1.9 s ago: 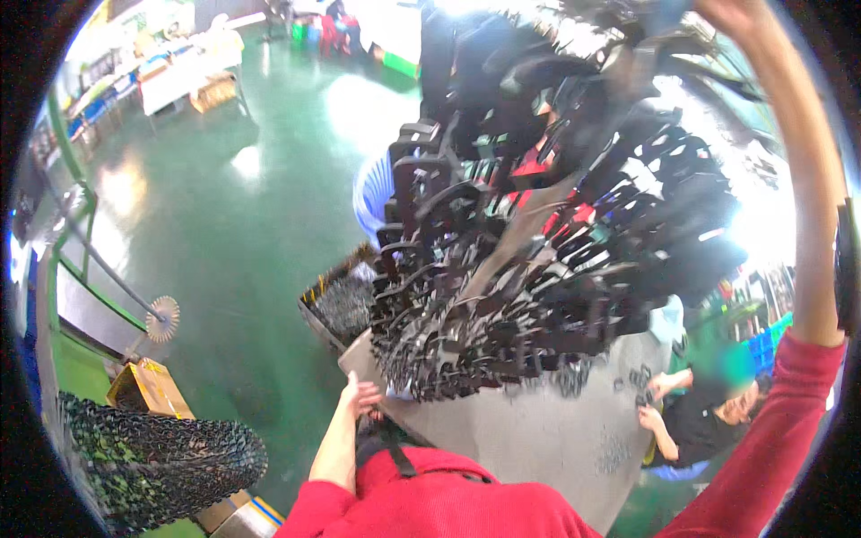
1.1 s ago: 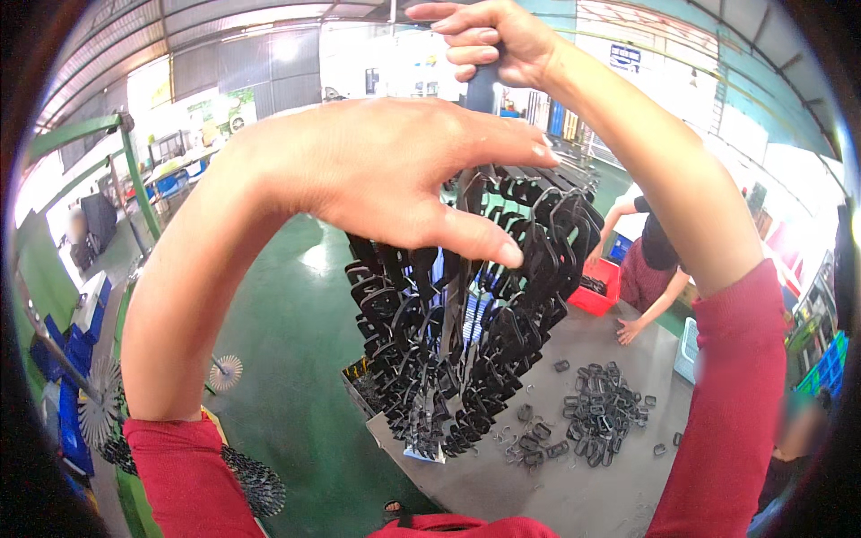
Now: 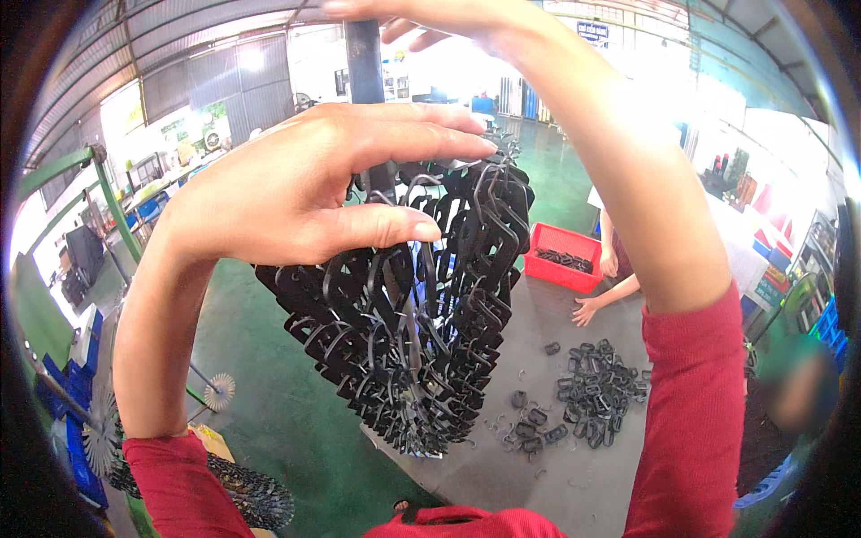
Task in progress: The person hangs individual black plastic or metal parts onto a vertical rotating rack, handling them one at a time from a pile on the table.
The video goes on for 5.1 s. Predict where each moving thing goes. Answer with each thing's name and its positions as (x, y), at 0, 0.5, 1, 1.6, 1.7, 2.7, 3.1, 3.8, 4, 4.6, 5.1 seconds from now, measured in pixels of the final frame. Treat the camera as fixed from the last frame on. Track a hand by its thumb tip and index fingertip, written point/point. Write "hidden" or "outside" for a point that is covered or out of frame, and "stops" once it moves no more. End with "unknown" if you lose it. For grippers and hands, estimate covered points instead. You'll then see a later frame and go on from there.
tall metal hanging rack: (401, 293) (417, 279) (417, 273) (436, 298) (436, 308) (399, 296) (436, 291) (417, 276) (416, 280) (424, 282) (434, 289)
string of black buckles: hidden hidden (489, 301) (485, 313) (485, 323) (579, 353) hidden hidden hidden hidden hidden
string of black buckles: hidden hidden hidden hidden hidden hidden hidden (485, 302) (499, 322) (609, 373) hidden
left hand: (423, 246)/(472, 149) (451, 219)/(479, 146) (448, 201)/(485, 142) (423, 180)/(455, 125) (411, 172)/(442, 115) (338, 169)/(362, 99) (400, 199)/(443, 119) (420, 183)/(471, 155) (405, 170)/(464, 146) (390, 188)/(465, 155) (416, 190)/(478, 153)
right hand: (344, 10)/(354, 8) (506, 231)/(526, 195) (495, 195)/(500, 184) (498, 193)/(486, 193) (483, 191)/(472, 193) (637, 239)/(636, 239) (607, 291)/(619, 282) (483, 209)/(483, 195) (508, 228)/(494, 227) (654, 293)/(658, 289) (564, 248)/(574, 224)

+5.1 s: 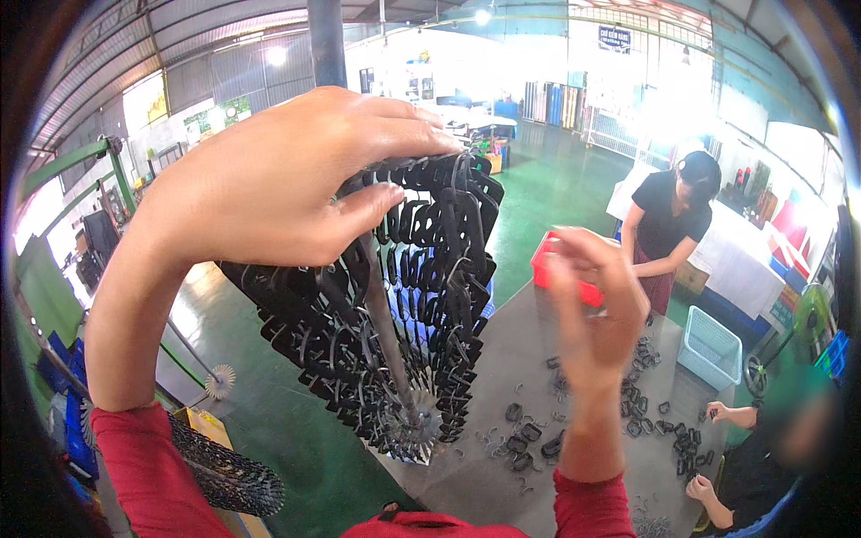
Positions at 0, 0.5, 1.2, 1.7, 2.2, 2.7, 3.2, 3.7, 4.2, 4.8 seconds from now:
tall metal hanging rack: (374, 296) (366, 295) (351, 280) (371, 286) (372, 284) (386, 287) (376, 274) (380, 269) (354, 285) (333, 305)
string of black buckles: hidden (448, 313) (578, 367) hidden hidden hidden hidden hidden hidden hidden
string of black buckles: hidden hidden hidden hidden (457, 305) (475, 323) (522, 355) (608, 401) hidden hidden
left hand: (358, 187)/(433, 145) (366, 152)/(439, 137) (324, 160)/(415, 131) (376, 181)/(443, 128) (390, 152)/(444, 136) (400, 156)/(464, 141) (376, 142)/(448, 126) (357, 157)/(439, 123) (391, 151)/(438, 125) (366, 168)/(392, 163)
right hand: (549, 257)/(562, 231) (455, 194)/(460, 173) (663, 258)/(658, 257) (601, 262)/(611, 245) (461, 190)/(465, 174) (502, 208)/(479, 201) (583, 237)/(563, 234) (644, 325)/(650, 318) (747, 308)/(758, 289) (759, 329)/(762, 314)

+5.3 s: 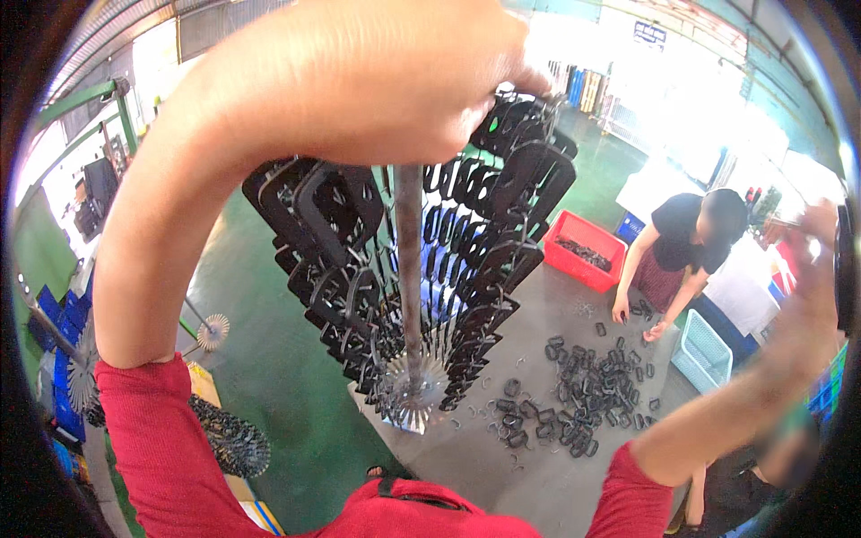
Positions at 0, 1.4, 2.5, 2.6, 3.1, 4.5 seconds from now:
tall metal hanging rack: (409, 256) (415, 237) (416, 225) (417, 227) (423, 227) (438, 236)
string of black buckles: hidden hidden (493, 274) (492, 275) (510, 273) hidden
left hand: (453, 97)/(489, 88) (428, 86)/(494, 81) (452, 94)/(502, 83) (452, 94)/(502, 82) (456, 88)/(513, 88) (434, 117)/(532, 78)

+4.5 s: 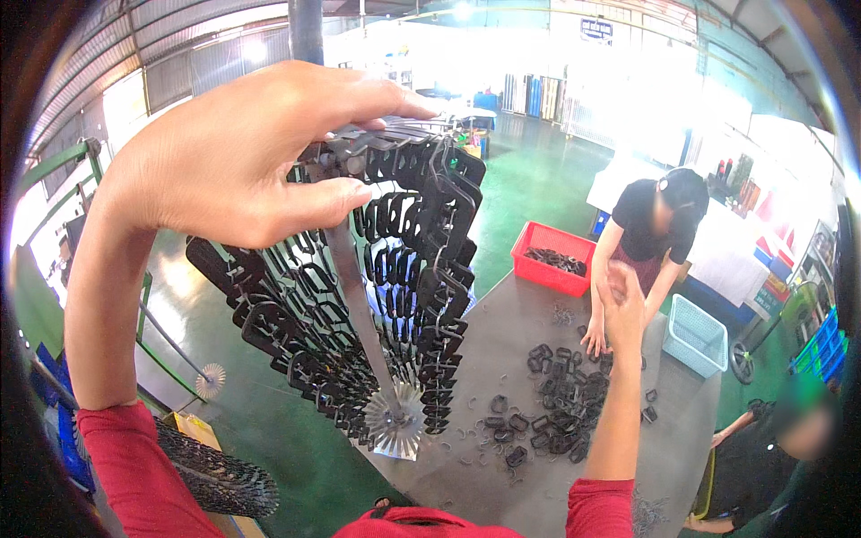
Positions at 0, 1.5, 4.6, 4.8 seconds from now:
left hand: (332, 174)/(421, 115) (354, 156)/(439, 108) unknown
right hand: (599, 283)/(611, 265) (618, 324)/(633, 315) (481, 486)/(473, 470) (446, 528)/(431, 516)

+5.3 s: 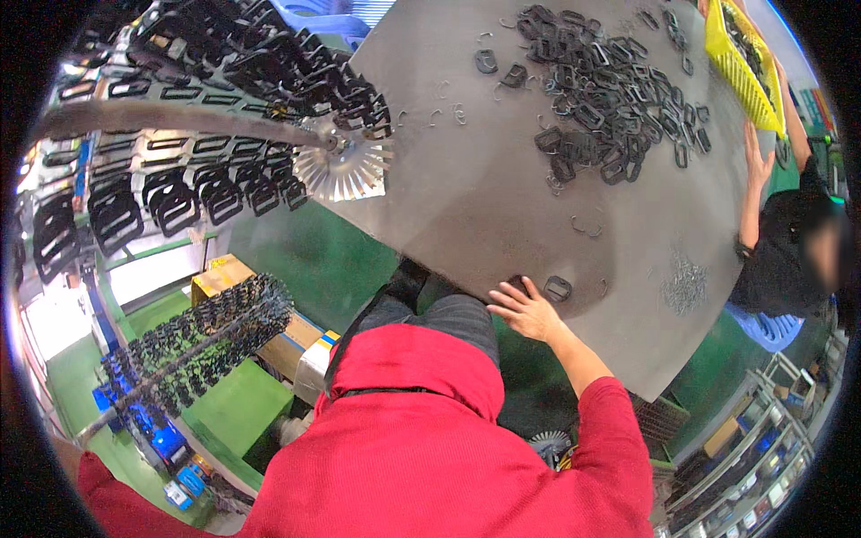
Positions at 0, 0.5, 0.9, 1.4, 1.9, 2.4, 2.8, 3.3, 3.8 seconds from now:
right hand: (514, 310)/(497, 293) (538, 38)/outside unknown

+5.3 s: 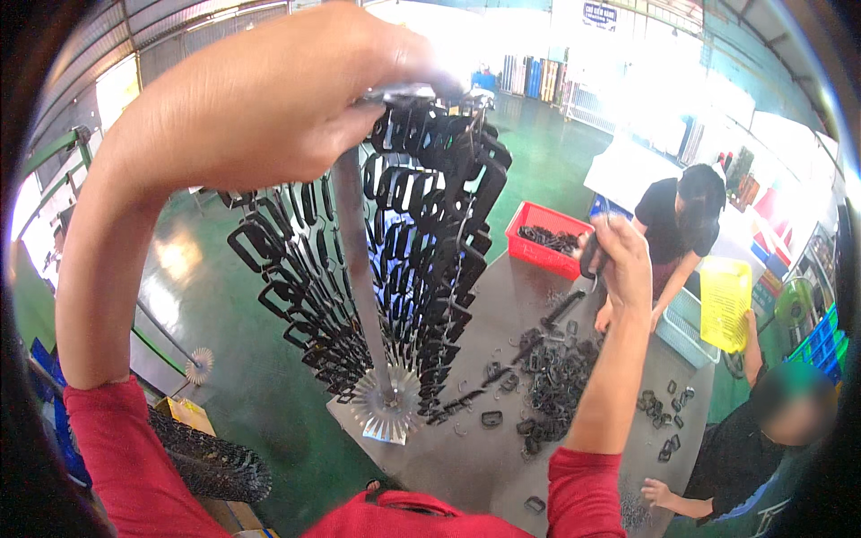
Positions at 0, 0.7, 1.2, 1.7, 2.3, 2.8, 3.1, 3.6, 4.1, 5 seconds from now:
tall metal hanging rack: (354, 256) (338, 267) (327, 266) (341, 274) (324, 273) (330, 277) (337, 276) (323, 281) (338, 292) (313, 281)
string of black buckles: hidden hidden (424, 287) (452, 309) (553, 365) hidden hidden hidden hidden hidden
string of black buckles: hidden hidden hidden hidden hidden hidden (437, 306) (443, 313) (469, 320) hidden
left hand: (360, 102)/(448, 83) (351, 132)/(412, 95) (331, 121)/(401, 98) (363, 110)/(455, 99) (308, 125)/(402, 87) (342, 138)/(408, 101) (350, 133)/(424, 108) (331, 126)/(406, 109) (357, 114)/(459, 98) (314, 145)/(394, 91)
right hand: (601, 224)/(591, 223) (525, 234)/(551, 199) (436, 152)/(433, 141) (492, 161)/(452, 163) (616, 281)/(615, 283) (530, 240)/(546, 209) (433, 169)/(454, 142) (483, 162)/(443, 163) (531, 166)/(497, 157) (569, 261)/(583, 239)

